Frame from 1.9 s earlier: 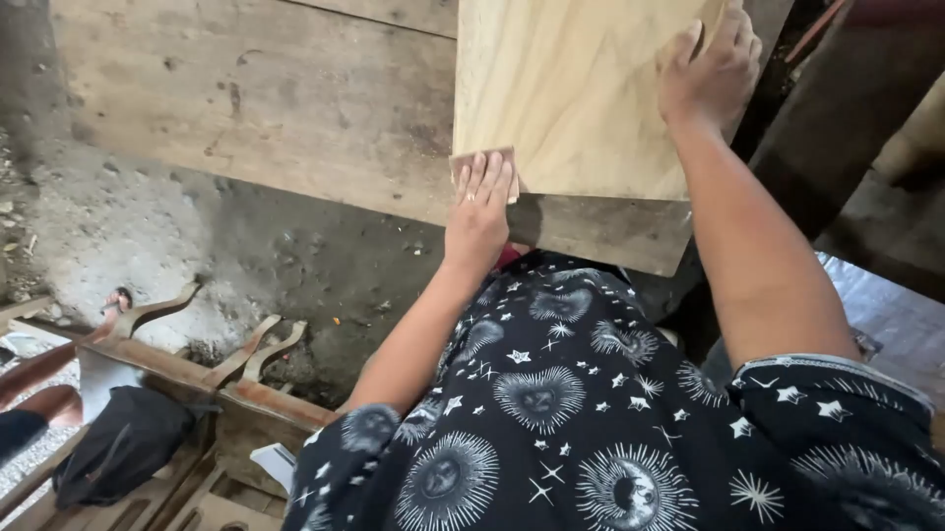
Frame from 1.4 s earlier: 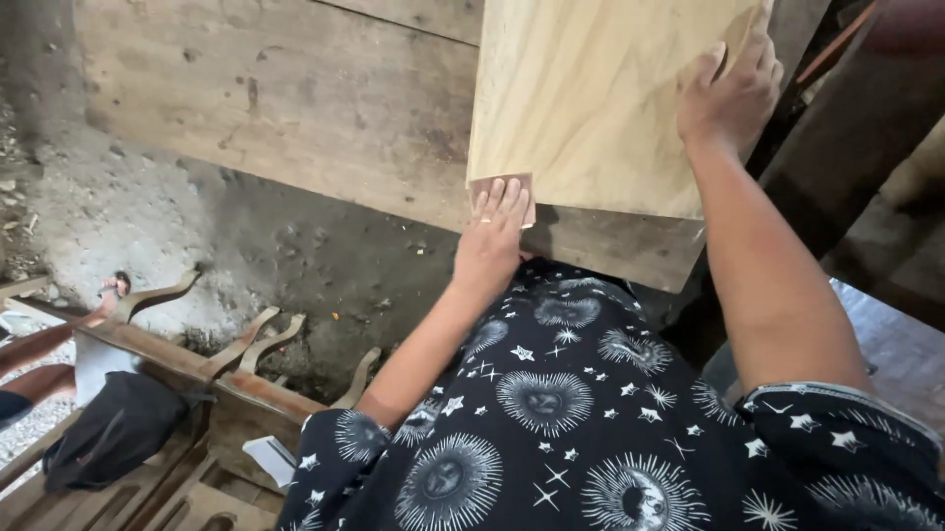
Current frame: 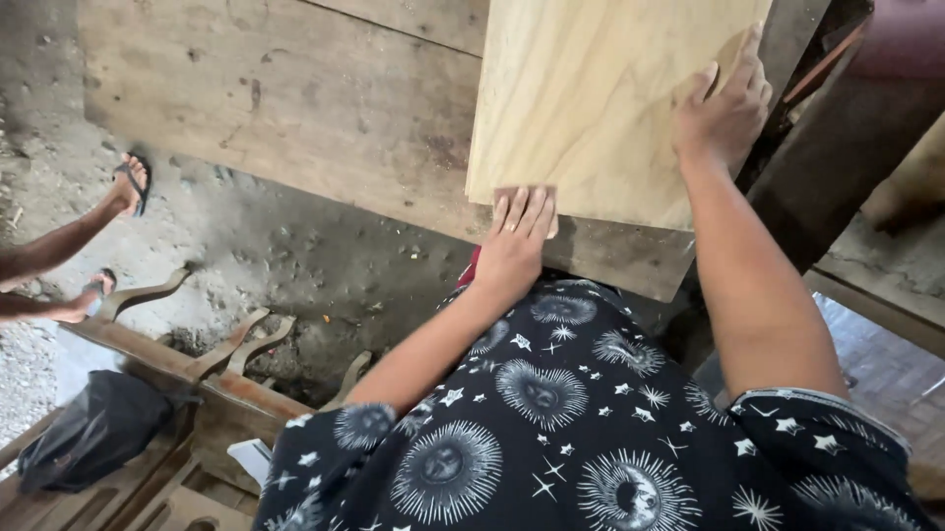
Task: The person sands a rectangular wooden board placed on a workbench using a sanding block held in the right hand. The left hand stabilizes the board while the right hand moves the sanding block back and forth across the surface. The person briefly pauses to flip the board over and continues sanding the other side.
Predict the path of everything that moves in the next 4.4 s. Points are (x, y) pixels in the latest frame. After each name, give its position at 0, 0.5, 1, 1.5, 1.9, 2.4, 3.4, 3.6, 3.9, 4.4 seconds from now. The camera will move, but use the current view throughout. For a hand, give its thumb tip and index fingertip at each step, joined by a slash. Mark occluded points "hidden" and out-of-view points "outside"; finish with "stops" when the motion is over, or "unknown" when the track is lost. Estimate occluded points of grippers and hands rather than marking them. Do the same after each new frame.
small brown sanding block: (526, 208) (553, 122) (549, 208) (536, 173) (539, 208) (536, 149) (552, 180) (583, 47) (563, 165) (595, 44)
left hand: (530, 239)/(551, 199) (487, 122)/(448, 90) (483, 123)/(471, 100) (483, 123)/(471, 101) (484, 118)/(470, 100) (481, 124)/(469, 103) (489, 83)/(472, 48) (497, 78)/(476, 48) (495, 66)/(477, 38) (510, 79)/(475, 45)
right hand: (715, 66)/(763, 24) (519, 147)/(523, 99) (525, 209)/(518, 187) (520, 186)/(508, 156) (515, 227)/(506, 198) (513, 164)/(505, 134) (517, 197)/(514, 173) (550, 59)/(550, 43) (535, 179)/(527, 150) (572, 59)/(572, 22)

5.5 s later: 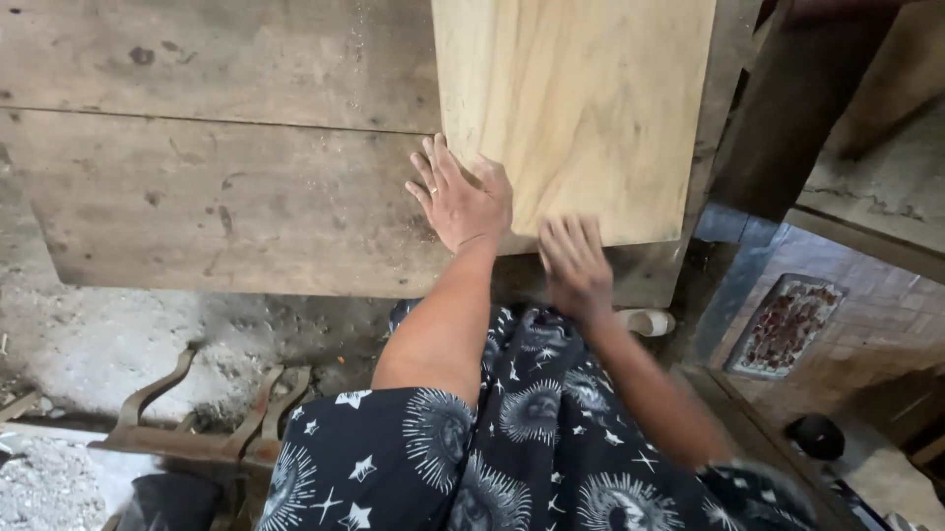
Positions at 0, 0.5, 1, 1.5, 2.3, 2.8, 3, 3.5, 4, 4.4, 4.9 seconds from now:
small brown sanding block: (570, 236) (572, 227) (558, 204) (570, 113) (700, 102) (642, 211) (588, 303) (588, 309) (604, 306) (604, 274) (591, 275)
light rectangular plywood board: (571, 74) (571, 74) (571, 74) (571, 74) (568, 91) (552, 126) stops
left hand: (481, 164)/(437, 136) (481, 162)/(439, 138) (477, 164)/(437, 139) (474, 168)/(438, 142) (484, 170)/(434, 155) (478, 214)/(445, 181) (540, 199)/(538, 156) (540, 204)/(533, 157) (538, 200)/(536, 153) (535, 244)/(536, 200) (513, 301)/(529, 245)
right hand: (540, 253)/(537, 229) (547, 241)/(540, 216) (523, 226)/(534, 186) (553, 130)/(544, 97) (709, 96)/(706, 70) (626, 226)/(622, 196) (567, 316)/(568, 299) (569, 322)/(568, 302) (590, 318)/(584, 298) (578, 291)/(576, 261) (568, 288)/(564, 257)

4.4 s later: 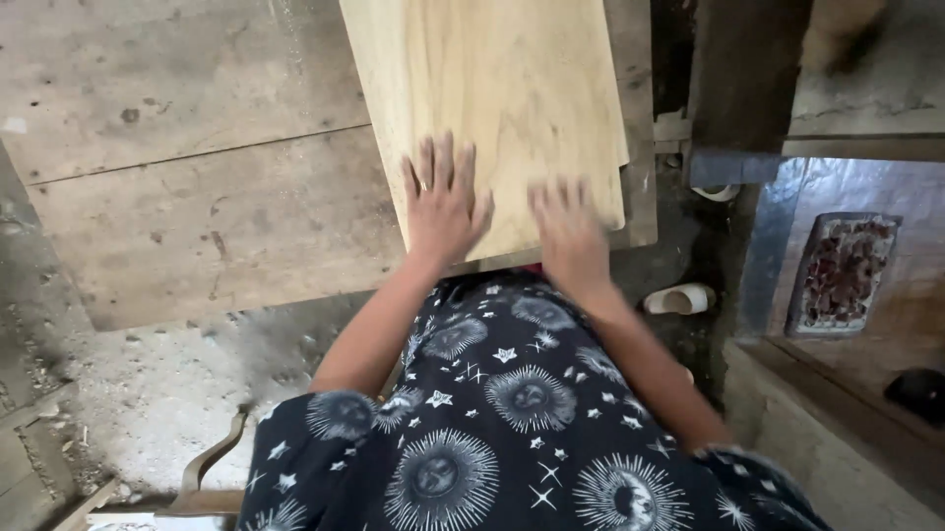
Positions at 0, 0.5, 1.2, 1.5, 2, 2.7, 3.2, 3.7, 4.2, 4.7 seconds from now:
small brown sanding block: (560, 199) (548, 204) (544, 205) (520, 158) (501, 33) (510, 90) outside (491, 10) (504, 118) (520, 191)
left hand: (487, 189)/(473, 142) (490, 259)/(483, 191) (465, 247)/(489, 192) (479, 234)/(489, 192) (478, 227)/(486, 188) (467, 221)/(482, 187) (468, 227)/(485, 187) (474, 221)/(482, 185) (472, 217)/(484, 186) (478, 226)/(487, 186)
right hand: (538, 222)/(530, 194) (529, 223)/(518, 194) (530, 219)/(520, 198) (510, 174)/(494, 146) (496, 66)/(481, 31) (516, 107)/(490, 75) outside (475, 33)/(469, 10) (485, 131)/(475, 106) (509, 220)/(499, 192)

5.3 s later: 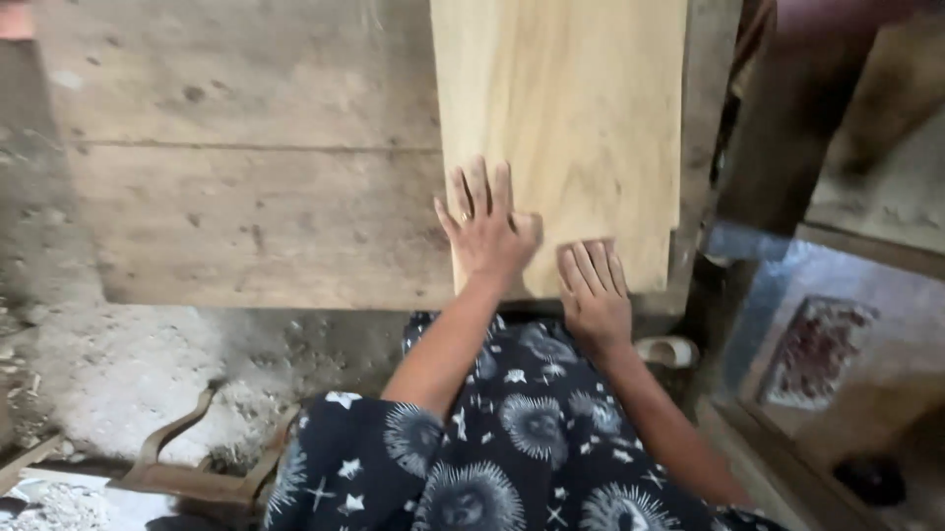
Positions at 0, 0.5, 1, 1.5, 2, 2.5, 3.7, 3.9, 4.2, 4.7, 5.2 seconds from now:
small brown sanding block: (586, 258) (581, 220) (579, 151) (590, 79) (599, 123) (591, 219) (574, 236) (569, 131) (565, 116) (580, 13) (582, 130)
left hand: (518, 219)/(506, 164) (512, 206)/(501, 163) (512, 201)/(502, 159) (514, 205)/(502, 161) (516, 204)/(501, 160) (515, 205)/(486, 160) stops
right hand: (564, 281)/(565, 253) (553, 245)/(551, 210) (555, 171)/(553, 148) (577, 109)/(572, 74) (572, 147)/(570, 116) (579, 245)/(569, 213) (552, 262)/(553, 233) (545, 157)/(549, 121) (545, 138)/(545, 105) (552, 46)/(555, 2) (559, 156)/(554, 126)

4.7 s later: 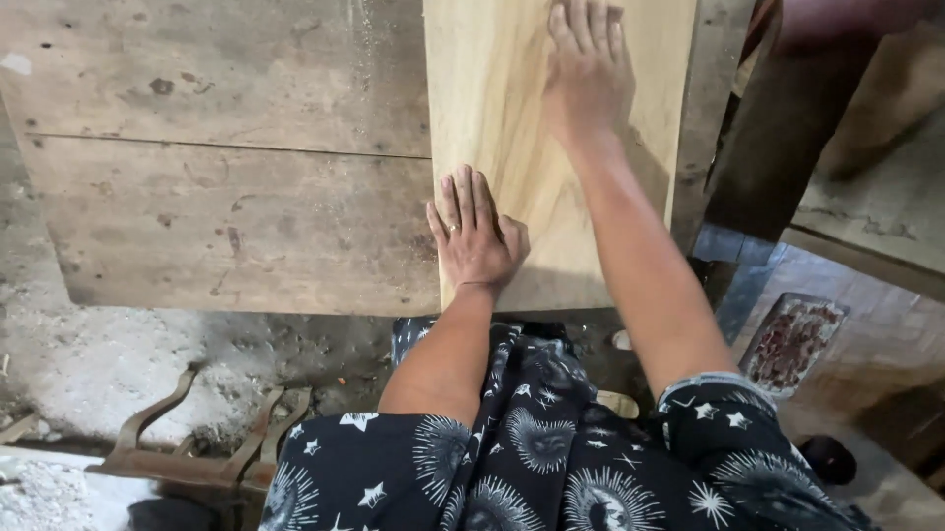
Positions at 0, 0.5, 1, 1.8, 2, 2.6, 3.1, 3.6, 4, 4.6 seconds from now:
small brown sanding block: (586, 24) (582, 151) (568, 254) (582, 270) (592, 161) (603, 188) (603, 262) (600, 256) (601, 120) (596, 63)
right hand: (555, 57)/(560, 10) (556, 177)/(553, 143) (532, 271)/(542, 239) (553, 287)/(561, 261) (564, 178)/(565, 152) (578, 204)/(574, 179) (573, 285)/(576, 256) (577, 281)/(574, 250) (578, 152)/(579, 102) (574, 93)/(574, 56)

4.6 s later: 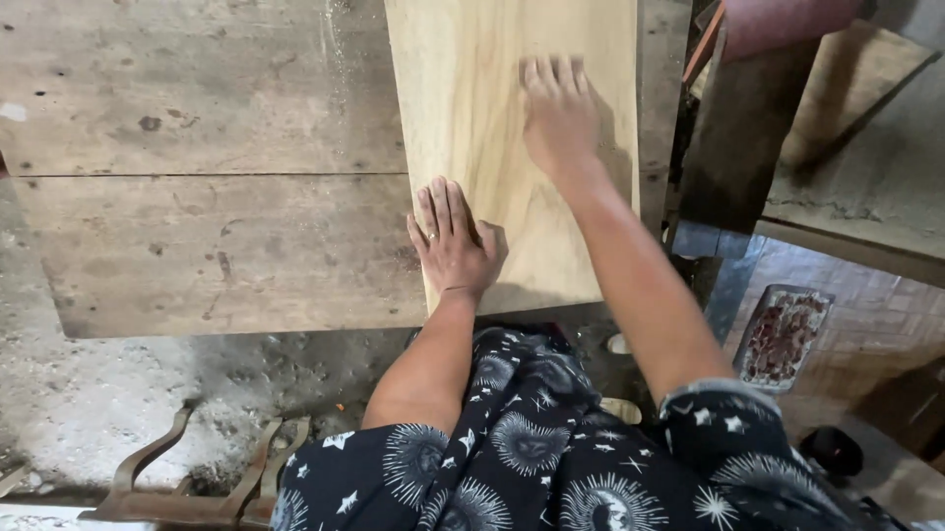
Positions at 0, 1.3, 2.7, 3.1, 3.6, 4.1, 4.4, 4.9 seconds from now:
small brown sanding block: (551, 75) (553, 73) (569, 204) (560, 27) (568, 58) (591, 178) (603, 10) outside
right hand: (534, 103)/(531, 70) (531, 102)/(531, 63) (543, 218)/(543, 203) (560, 65)/(537, 13) (557, 76)/(546, 68) (578, 195)/(564, 181) (587, 31)/outside (597, 15)/outside

